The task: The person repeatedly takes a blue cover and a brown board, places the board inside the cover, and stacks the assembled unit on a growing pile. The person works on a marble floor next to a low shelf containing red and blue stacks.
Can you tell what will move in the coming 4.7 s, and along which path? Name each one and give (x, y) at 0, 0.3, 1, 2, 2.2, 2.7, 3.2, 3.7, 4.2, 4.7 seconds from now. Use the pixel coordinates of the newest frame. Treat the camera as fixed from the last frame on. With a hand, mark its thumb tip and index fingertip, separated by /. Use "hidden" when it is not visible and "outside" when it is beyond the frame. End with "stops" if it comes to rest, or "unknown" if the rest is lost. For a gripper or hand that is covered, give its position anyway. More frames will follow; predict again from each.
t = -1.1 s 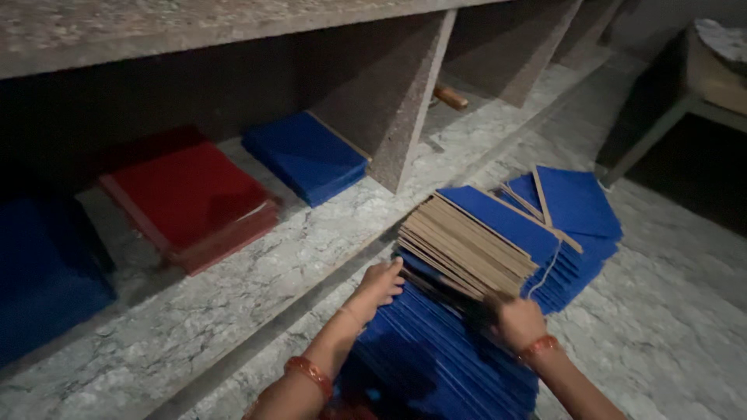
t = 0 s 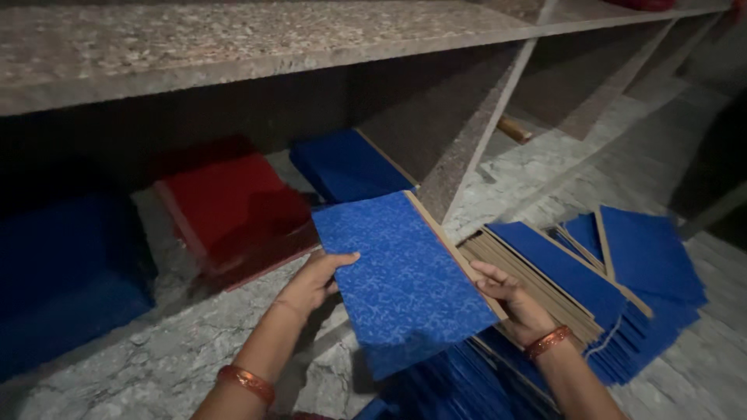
blue patterned cover with brown edge: (405, 280) (386, 246) (360, 177) (353, 176) stops
blue cover with brown edge and white spots: hidden hidden hidden hidden hidden hidden hidden (490, 360) (480, 350) (475, 343)
left hand: (358, 255)/(361, 245) (344, 222)/(349, 220) (347, 197)/(342, 185) (347, 179)/(347, 197) (346, 177)/(348, 197) (371, 196)/(366, 203) (434, 285)/(429, 270) (441, 371)/(441, 309) (431, 381)/(432, 334) (438, 315)/(426, 296)
right hand: (480, 283)/(469, 265) (450, 257)/(447, 256) (417, 184)/(419, 189) (383, 226)/(379, 197) (376, 221)/(376, 193) (397, 227)/(389, 190) (458, 275)/(457, 265) (474, 350)/(482, 342) (501, 348)/(498, 333) (493, 312)/(504, 310)

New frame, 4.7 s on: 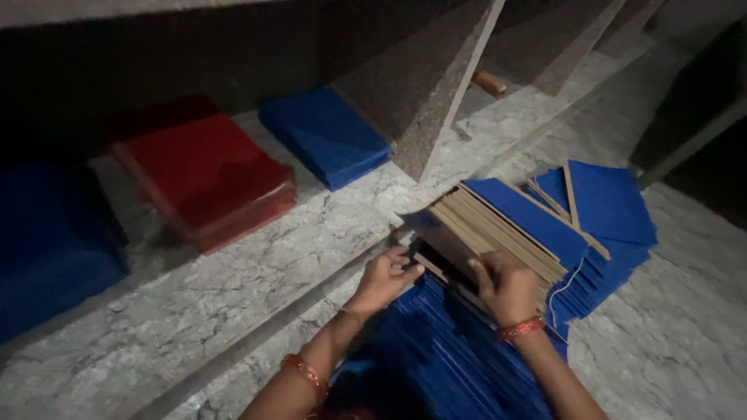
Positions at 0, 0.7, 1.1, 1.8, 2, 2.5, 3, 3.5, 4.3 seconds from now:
blue cover with brown edge and white spots: (455, 292) (399, 261) (404, 220) (361, 178) (347, 155) (337, 130) (329, 129) stops
left hand: (418, 269)/(406, 252) (328, 239)/(339, 240) (347, 245)/(353, 230) (331, 223)/(323, 198) (331, 216)/(317, 194) (345, 174)/(340, 157) (339, 170)/(316, 158) (369, 204)/(345, 177) (421, 323)/(410, 278)
right hand: (472, 262)/(482, 260) (476, 276)/(461, 264) (482, 247)/(470, 239) (411, 215)/(414, 218) (396, 189)/(397, 194) (384, 155)/(384, 163) (374, 156)/(375, 161) (374, 177)/(380, 181) (444, 289)/(453, 286)

